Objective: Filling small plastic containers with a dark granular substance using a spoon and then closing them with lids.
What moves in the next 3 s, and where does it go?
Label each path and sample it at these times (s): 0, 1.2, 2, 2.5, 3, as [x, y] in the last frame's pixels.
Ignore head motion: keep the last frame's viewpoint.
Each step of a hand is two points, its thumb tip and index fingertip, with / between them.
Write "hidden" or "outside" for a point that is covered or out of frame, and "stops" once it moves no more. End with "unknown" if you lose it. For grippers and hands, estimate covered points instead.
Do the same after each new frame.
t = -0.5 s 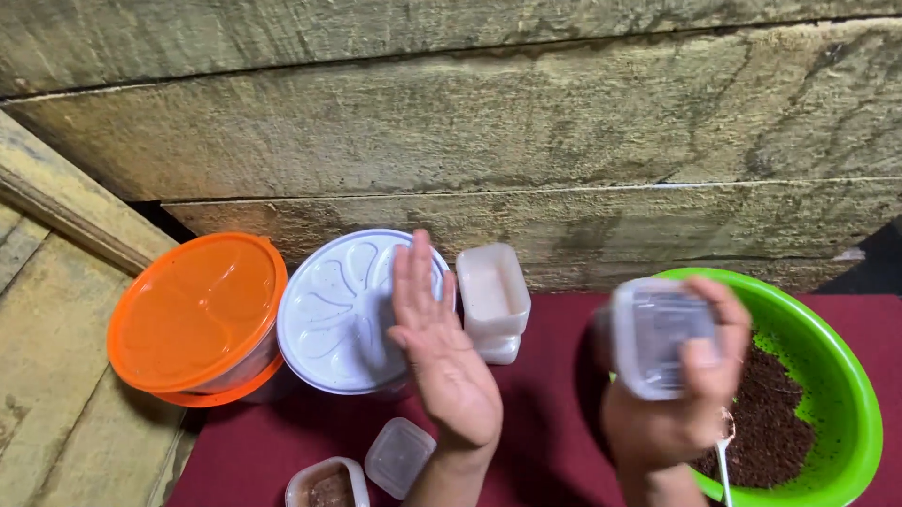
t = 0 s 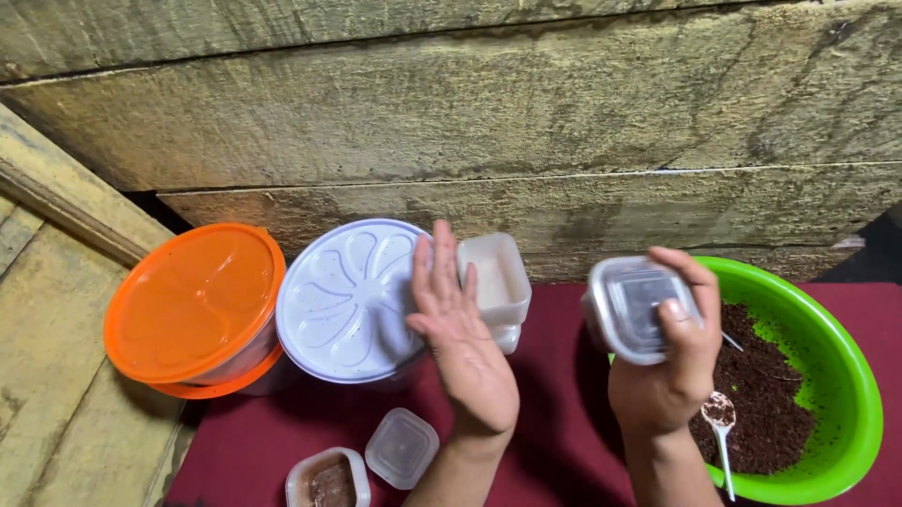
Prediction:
small clear lidded container with dark contents: [640, 308] [557, 368] [664, 338] [567, 377] [572, 368]
left hand: [407, 325]/[421, 241] [464, 325]/[477, 246] [455, 360]/[445, 259] [474, 303]/[450, 238] [461, 405]/[458, 261]
right hand: [669, 312]/[659, 254] [564, 379]/[553, 304] [662, 369]/[674, 304] [591, 392]/[608, 330] [577, 390]/[577, 329]

